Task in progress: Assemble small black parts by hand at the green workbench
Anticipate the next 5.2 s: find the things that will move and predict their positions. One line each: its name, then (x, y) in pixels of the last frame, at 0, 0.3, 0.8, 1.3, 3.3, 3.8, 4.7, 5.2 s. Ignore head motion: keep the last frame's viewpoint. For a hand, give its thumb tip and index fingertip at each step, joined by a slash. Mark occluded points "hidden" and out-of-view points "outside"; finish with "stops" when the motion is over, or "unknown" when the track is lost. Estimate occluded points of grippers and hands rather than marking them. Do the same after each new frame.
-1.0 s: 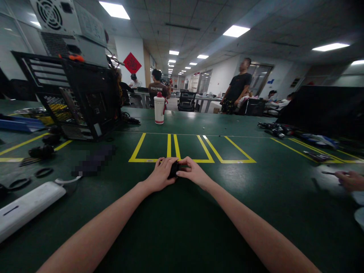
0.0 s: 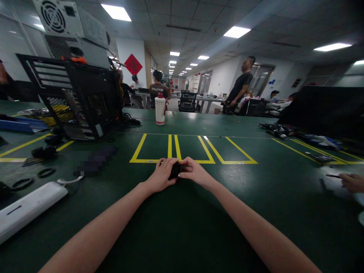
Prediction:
black round cap: (180, 169) (179, 169) (182, 170) (187, 174) (233, 188) (232, 190) (181, 166) (182, 168)
right hand: (180, 176)/(180, 165) (180, 170)/(180, 164) (181, 178)/(182, 166) (188, 185)/(186, 164) (231, 193)/(226, 187) (232, 196)/(226, 188) (182, 164)/(181, 161) (183, 170)/(183, 164)

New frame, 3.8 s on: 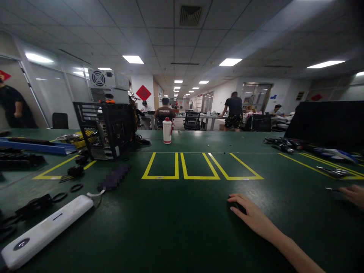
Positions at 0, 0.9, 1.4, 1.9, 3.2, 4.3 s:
black round cap: (234, 203) (186, 181) (187, 183) (186, 185) stops
right hand: (234, 209)/(229, 202) (187, 179)/(186, 177) (188, 184)/(188, 179) stops

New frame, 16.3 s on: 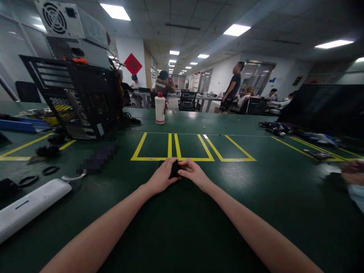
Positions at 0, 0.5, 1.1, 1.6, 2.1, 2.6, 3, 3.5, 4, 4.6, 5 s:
black plastic housing: (174, 169) (175, 170) (174, 170) (174, 170) (175, 170) (175, 170) (174, 170) (174, 170) (175, 170) (172, 165) (162, 178)
black round cap: (179, 168) (180, 168) (179, 168) (180, 168) (180, 169) (180, 168) (179, 168) (179, 168) (180, 169) (187, 169) (192, 177)
left hand: (179, 178)/(180, 160) (179, 178)/(180, 160) (179, 178)/(180, 160) (179, 178)/(180, 160) (179, 178)/(180, 160) (179, 178)/(180, 160) (179, 178)/(179, 160) (179, 178)/(180, 160) (179, 178)/(179, 160) (179, 173)/(175, 158) (168, 186)/(166, 168)
right hand: (180, 173)/(180, 165) (180, 174)/(180, 164) (181, 173)/(179, 164) (180, 174)/(179, 164) (180, 174)/(179, 164) (180, 173)/(179, 163) (180, 171)/(179, 162) (181, 170)/(180, 162) (181, 173)/(180, 163) (183, 170)/(185, 163) (189, 182)/(190, 168)

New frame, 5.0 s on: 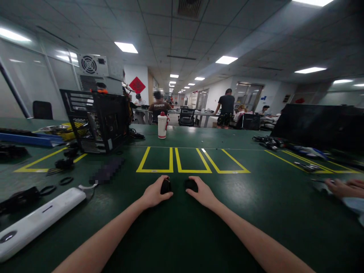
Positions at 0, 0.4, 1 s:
black plastic housing: (166, 187) (125, 238) (161, 239)
black round cap: (191, 186) (180, 220) (177, 228)
left hand: (171, 194)/(169, 178) (127, 249)/(137, 215) (159, 260)/(173, 238)
right hand: (189, 190)/(189, 178) (182, 236)/(180, 206) (173, 253)/(172, 208)

